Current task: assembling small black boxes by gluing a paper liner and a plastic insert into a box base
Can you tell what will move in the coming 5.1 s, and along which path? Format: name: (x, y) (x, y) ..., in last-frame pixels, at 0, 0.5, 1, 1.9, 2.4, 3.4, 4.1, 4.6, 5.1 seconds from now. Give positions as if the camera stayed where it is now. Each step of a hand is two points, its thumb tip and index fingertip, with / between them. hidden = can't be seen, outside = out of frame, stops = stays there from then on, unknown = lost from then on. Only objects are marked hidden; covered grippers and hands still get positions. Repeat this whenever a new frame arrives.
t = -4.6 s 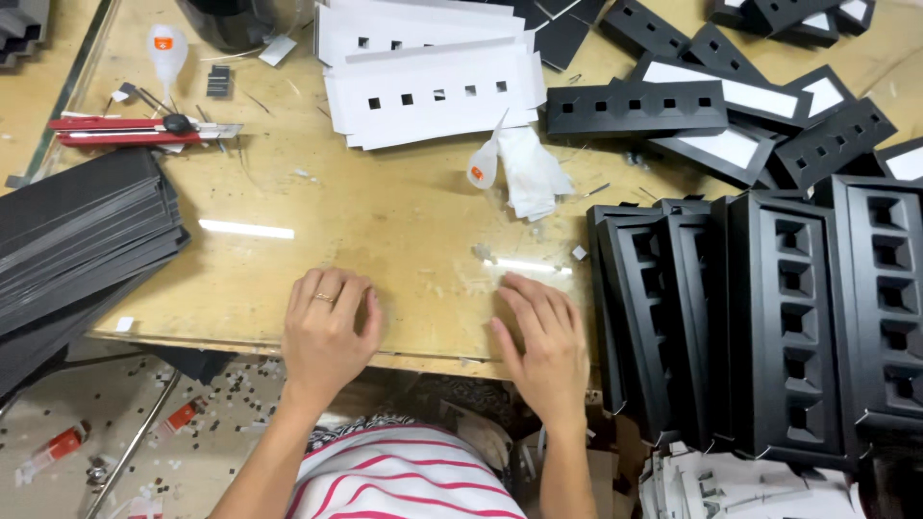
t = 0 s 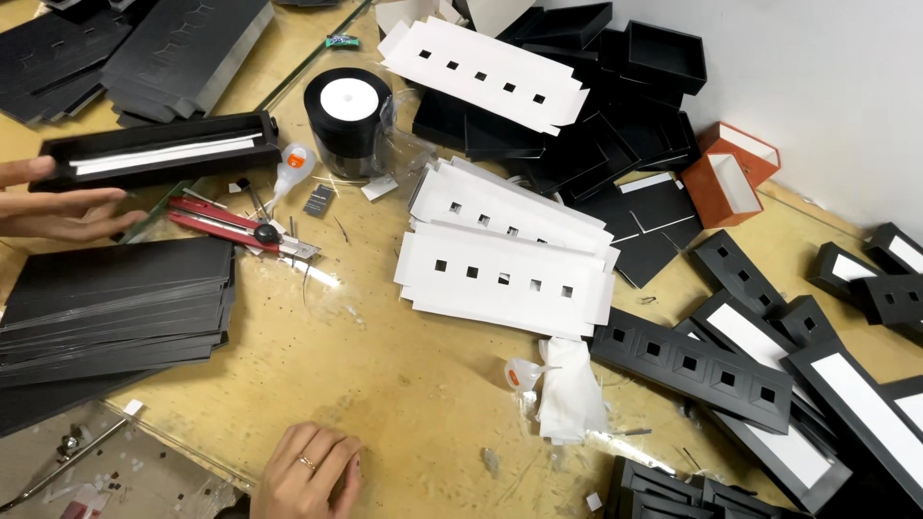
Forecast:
black box base with white liner: (156, 153) (156, 153) (156, 153) (156, 153) (156, 153) (267, 326) (346, 423) (341, 405) (346, 409)
glue bottle with long nozzle: (522, 375) (522, 375) (522, 375) (522, 375) (522, 375) outside (458, 480) (431, 435) (430, 438)
black insert with five square holes: hidden hidden outside (668, 458) stops
left hand: (353, 452)/(359, 448) (345, 444)/(352, 441) (343, 463)/(355, 454) (176, 278)/(144, 232) (125, 176)/(104, 123) (197, 394)/(259, 275) (329, 402)/(410, 326) stops

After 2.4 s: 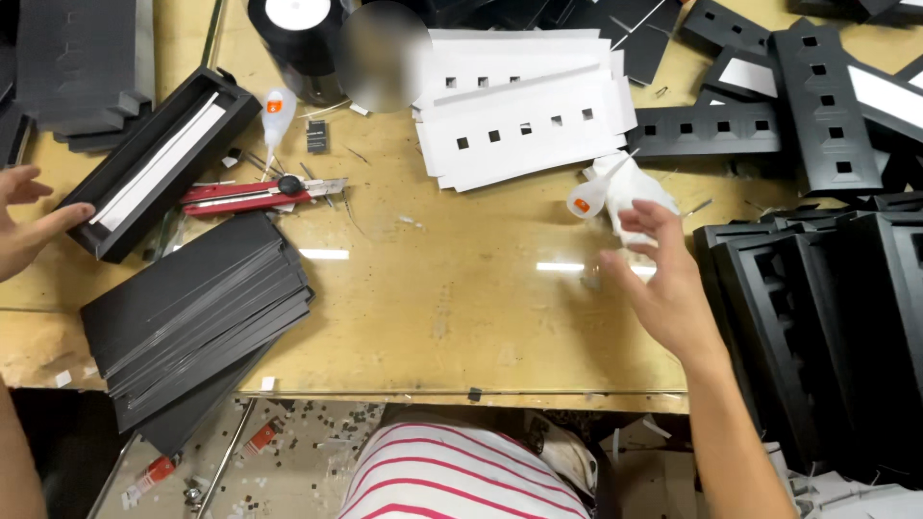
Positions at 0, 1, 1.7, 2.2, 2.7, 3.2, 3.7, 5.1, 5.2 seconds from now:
black box base with white liner: (159, 163) (320, 248) (504, 293) (498, 287) (495, 286) (491, 292) (481, 283) (486, 298) (486, 298)
glue bottle with long nozzle: (587, 199) (688, 282) (558, 300) (517, 280) (518, 283) (581, 329) (640, 379) (651, 255) (651, 255)
left hand: (89, 211)/(31, 169) (300, 337)/(295, 208) (412, 303)/(449, 203) (413, 300)/(446, 212) (413, 300)/(447, 213) (406, 297)/(441, 213) (405, 294)/(439, 212) (650, 176)/(659, 97) (659, 171)/(679, 97)
right hand: (605, 258)/(635, 207) (682, 284)/(711, 280) (547, 275)/(554, 279) (499, 258)/(508, 261) (500, 260)/(507, 264) (567, 301)/(572, 304) (628, 348)/(632, 352) (696, 358)/(738, 339) (712, 381)/(753, 365)

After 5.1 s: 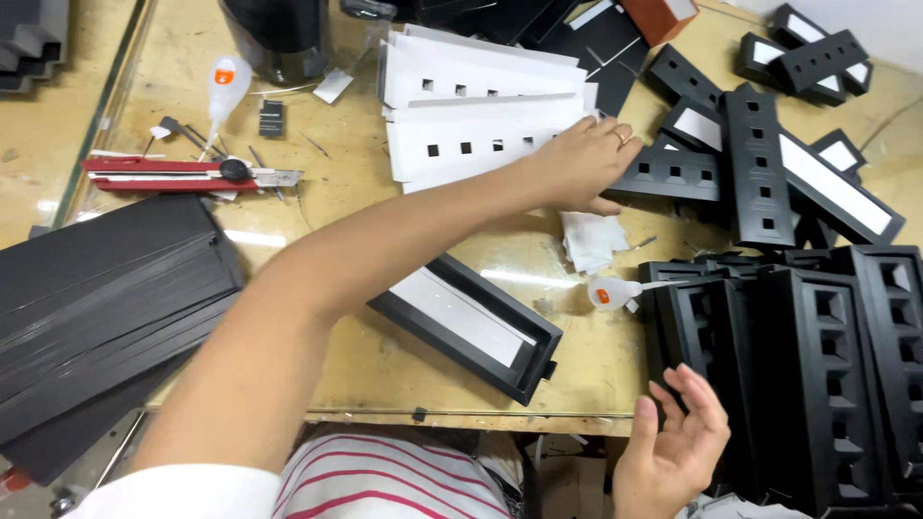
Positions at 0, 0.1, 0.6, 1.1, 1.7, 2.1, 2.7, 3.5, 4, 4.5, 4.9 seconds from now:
black box base with white liner: (461, 320) (461, 320) (461, 320) (461, 320) (460, 311) (448, 300) (451, 306) (455, 310) (451, 311) (464, 324) (465, 323)
black insert with five square holes: (652, 172) (656, 169) (623, 76) (427, 332) (467, 324) (438, 303) (438, 300) (448, 303) (437, 310) (443, 318) (448, 315)
left hand: (616, 213)/(633, 141) (623, 209)/(648, 142) (625, 58)/(589, 56) (395, 349)/(447, 260) (354, 301)/(401, 219) (355, 303)/(399, 221) (357, 302)/(403, 221) (362, 305)/(371, 282) (399, 308)/(387, 255) (427, 326)/(442, 290) (430, 332)/(442, 301)
right hand: (651, 399)/(690, 384) (661, 420)/(699, 408) (731, 458)/(748, 454) (507, 390)/(513, 308) (500, 370)/(508, 331) (467, 350)/(472, 311) (428, 395)/(465, 283) (505, 420)/(510, 396) (459, 438)/(461, 417) (478, 367)/(487, 341) (483, 359)/(484, 339)

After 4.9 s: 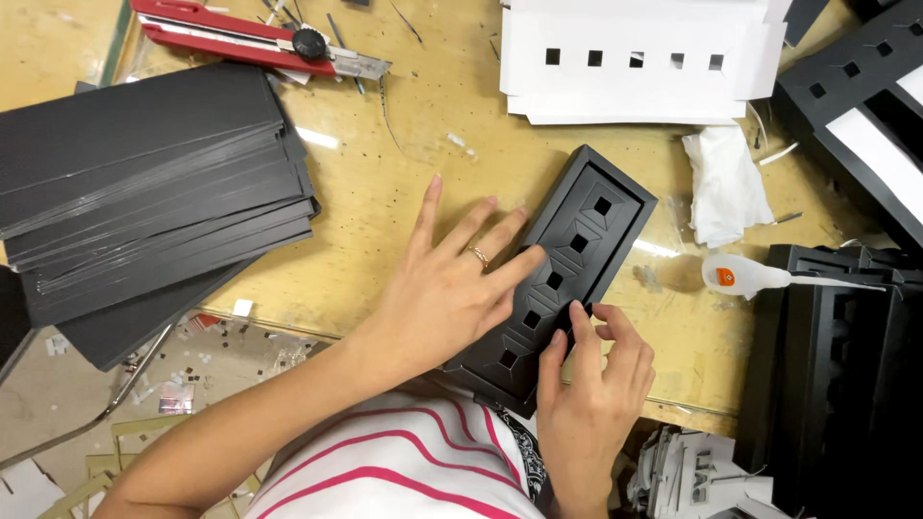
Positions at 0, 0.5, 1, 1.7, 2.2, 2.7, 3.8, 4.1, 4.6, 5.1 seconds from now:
black box base with white liner: (551, 281) (553, 281) (554, 278) (555, 280) (526, 280) (521, 280) (525, 280) (527, 273) stops
black insert with five square holes: (555, 280) (552, 280) (553, 278) (551, 279) (528, 282) (528, 283) (530, 281) stops
left hand: (511, 286)/(534, 254) (510, 284)/(535, 254) (510, 277)/(536, 254) (507, 282)/(532, 254) (492, 307)/(491, 308) (504, 321)/(490, 310) (498, 306)/(493, 302) (504, 301)/(492, 297) stops
right hand: (568, 328)/(575, 307) (538, 313)/(541, 291) (542, 315)/(542, 301) (513, 339)/(518, 328) (583, 345)/(578, 334) (564, 370)/(569, 359) (573, 372)/(568, 360) (572, 376)/(567, 363) (576, 350)/(597, 343) (588, 346)/(586, 343)

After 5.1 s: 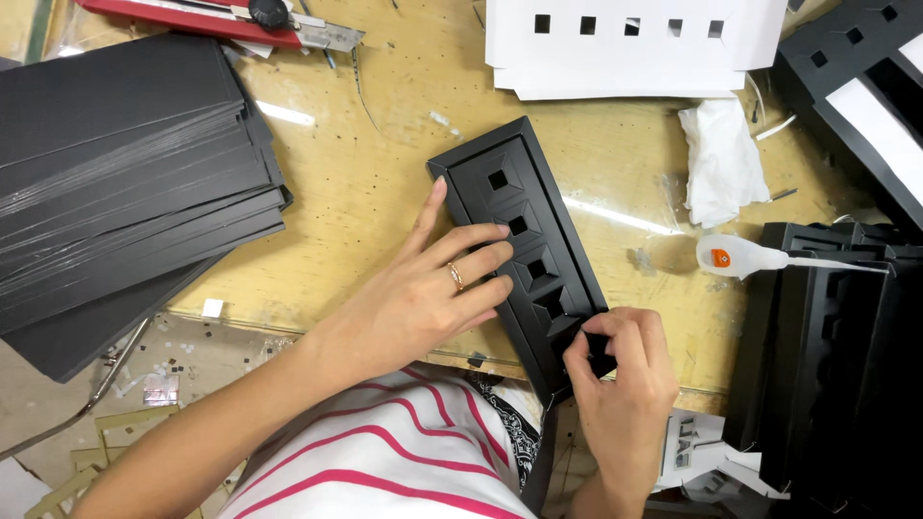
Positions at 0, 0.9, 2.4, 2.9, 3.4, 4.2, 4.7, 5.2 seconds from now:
black box base with white liner: (529, 262) (529, 266) (534, 273) (537, 270) (543, 274) (555, 296) (558, 336) (554, 348)
black insert with five square holes: (535, 268) (535, 270) (538, 278) (540, 273) (549, 277) (558, 297) (558, 341) (554, 348)
left hand: (501, 300)/(495, 289) (501, 300)/(498, 290) (499, 304)/(497, 286) (504, 306)/(503, 289) (518, 322)/(515, 281) (497, 320)/(496, 291) (470, 365)/(528, 254) (466, 383)/(509, 270)
right hand: (589, 337)/(589, 334) (551, 321)/(553, 312) (540, 256)/(525, 233) (546, 280)/(540, 256) (541, 311)/(541, 301) (552, 332)/(553, 322) (568, 363)/(564, 343) (535, 310)/(542, 284)

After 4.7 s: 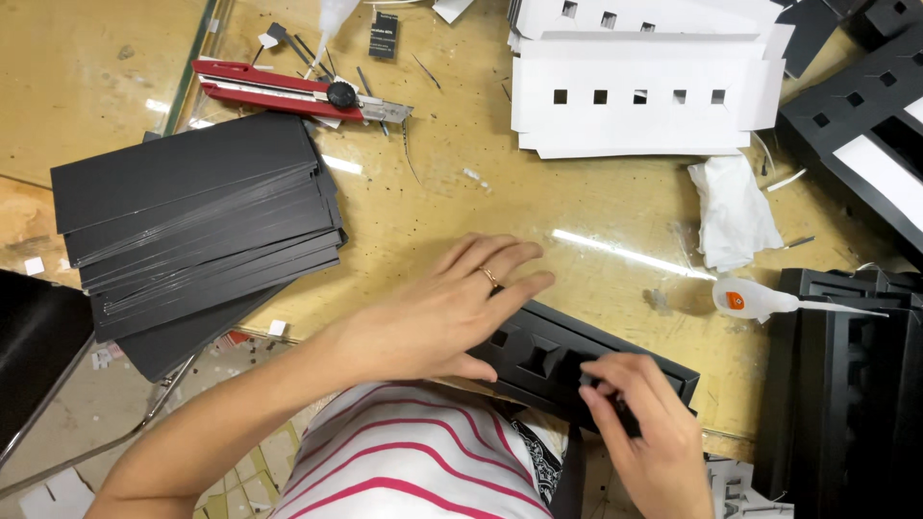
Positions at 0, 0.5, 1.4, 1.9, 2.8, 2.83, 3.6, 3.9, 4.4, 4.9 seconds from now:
black box base with white liner: (574, 360) (571, 372) (565, 294) (570, 294) (573, 290) (573, 289) (577, 296) (577, 296) (575, 292) (581, 309)
black insert with five square holes: (574, 365) (571, 372) (562, 294) (567, 292) (572, 292) (572, 292) (579, 299) (580, 300) (579, 298) (581, 312)
left hand: (493, 384)/(546, 283) (488, 401)/(530, 298) (510, 418)/(504, 303) (521, 411)/(510, 306) (517, 412)/(518, 313) (517, 412)/(518, 313) (567, 416)/(566, 376) (577, 416)/(571, 374) (564, 415)/(566, 374) (521, 430)/(539, 387)
right hand: (584, 386)/(581, 368) (555, 337)/(561, 312) (517, 361)/(524, 337) (528, 362)/(537, 346) (531, 389)/(528, 378) (530, 388)/(527, 379) (589, 402)/(590, 388) (583, 396)/(582, 388) (603, 379)/(620, 373) (594, 361)/(594, 342)

